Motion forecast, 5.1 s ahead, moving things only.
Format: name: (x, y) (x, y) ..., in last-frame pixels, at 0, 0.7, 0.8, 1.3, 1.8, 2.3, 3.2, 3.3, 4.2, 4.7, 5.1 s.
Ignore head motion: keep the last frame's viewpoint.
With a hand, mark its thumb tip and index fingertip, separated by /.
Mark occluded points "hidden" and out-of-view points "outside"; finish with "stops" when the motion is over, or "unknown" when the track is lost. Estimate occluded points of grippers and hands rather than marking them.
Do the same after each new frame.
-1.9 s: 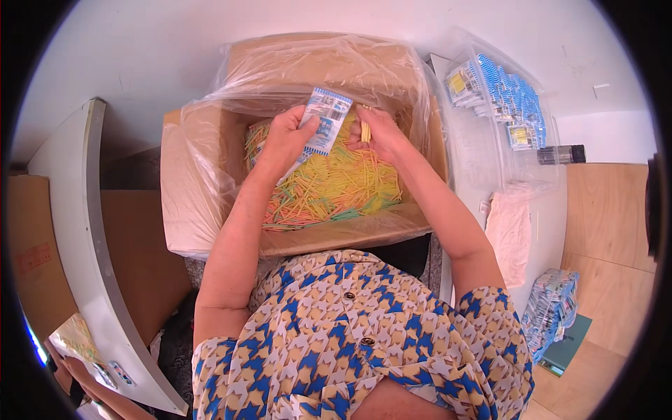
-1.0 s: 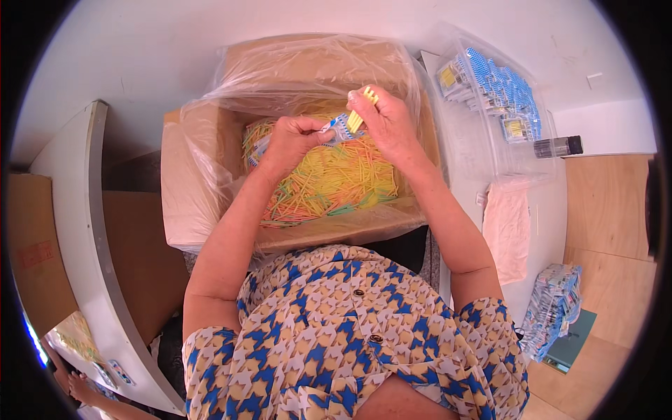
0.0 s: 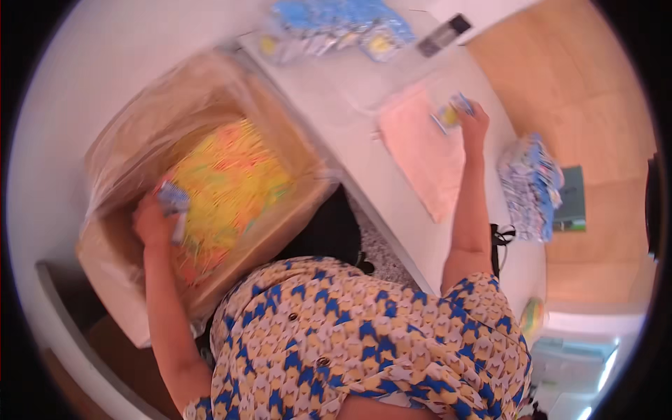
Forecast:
blue-striped plastic packet: (453, 111) (447, 133) stops
blue-striped plastic packet: hidden (172, 188) (179, 180) (174, 169) (180, 172) (175, 174) (216, 189) (216, 187) (218, 188) (220, 185) (208, 179)
bundle of yellow sticks: hidden hidden hidden hidden (253, 122) (225, 131) (210, 141) (208, 141) (205, 154) (226, 143) (281, 182)
left hand: (171, 218)/(154, 194) (167, 188)/(164, 187) (175, 178)/(174, 174) (174, 160)/(175, 155) (178, 166)/(177, 161) (175, 165)/(178, 159) (216, 178)/(224, 167) (220, 180)/(227, 170) (221, 178)/(223, 174) (221, 179)/(226, 175) (206, 169)/(215, 172)
right hand: (460, 109)/(464, 102) (289, 123)/(277, 114) (253, 137)/(245, 132) (270, 135)/(265, 130) (264, 127)/(265, 121) (210, 129)/(215, 134) (197, 138)/(197, 142) (194, 141)/(194, 135) (241, 132)/(248, 128) (211, 135)/(223, 140) (265, 187)/(275, 183)

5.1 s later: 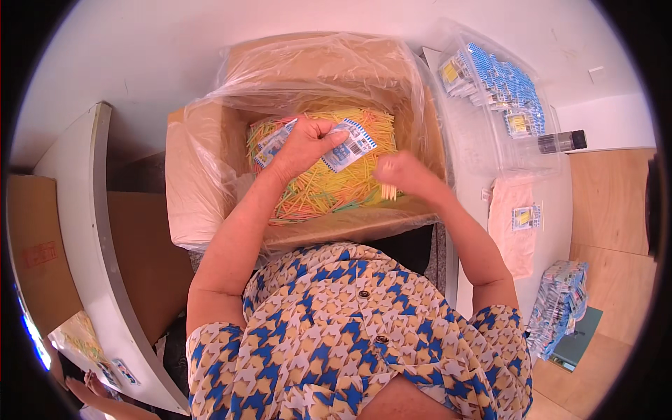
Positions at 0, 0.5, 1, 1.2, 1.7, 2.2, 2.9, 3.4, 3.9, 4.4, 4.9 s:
blue-striped plastic packet: (348, 145) (347, 140) (348, 132) (350, 132) (348, 136) (357, 141) (415, 131) (521, 216) stops
bundle of yellow sticks: (388, 184) (378, 161) (384, 175) (387, 177) (398, 179) (381, 127) hidden hidden hidden hidden hidden
blue-striped plastic packet: (274, 143) (274, 143) (274, 143) (274, 143) (274, 143) (274, 143) (295, 137) (301, 135) (294, 139) (330, 116) (302, 132)
left hand: (344, 136)/(348, 143) (344, 130)/(352, 136) (338, 131)/(343, 136) (339, 131)/(342, 135) (340, 137)/(340, 137) (344, 144)/(348, 141) (321, 135)/(325, 130) (285, 152)/(280, 120) (273, 130)/(274, 126) (319, 116)/(317, 114) (287, 126)/(283, 128)
right hand: (375, 180)/(383, 181) (367, 142)/(371, 150) (373, 161)/(381, 168) (377, 187)/(388, 187) (386, 164)/(394, 172) (368, 106)/(381, 117) (447, 143)/(452, 127) (535, 211)/(547, 206) (425, 148)/(426, 134) (340, 110)/(345, 111) (385, 143)/(385, 139)

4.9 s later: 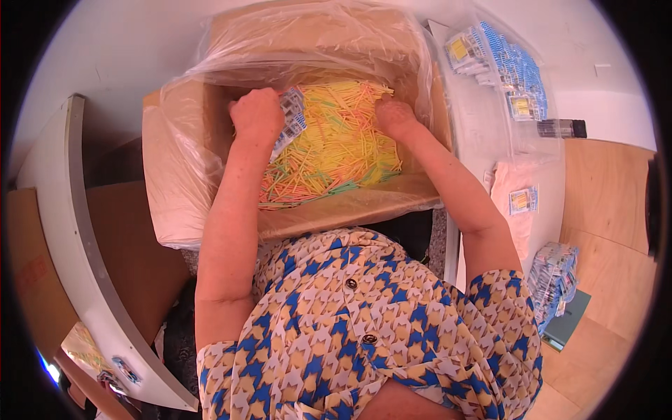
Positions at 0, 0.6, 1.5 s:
blue-striped plastic packet: (291, 111) (296, 78) (301, 86)
left hand: (274, 101)/(270, 103) (285, 75)/(279, 82) (291, 83)/(290, 87)
right hand: (380, 116)/(380, 111) (355, 99)/(348, 90) (352, 101)/(350, 95)

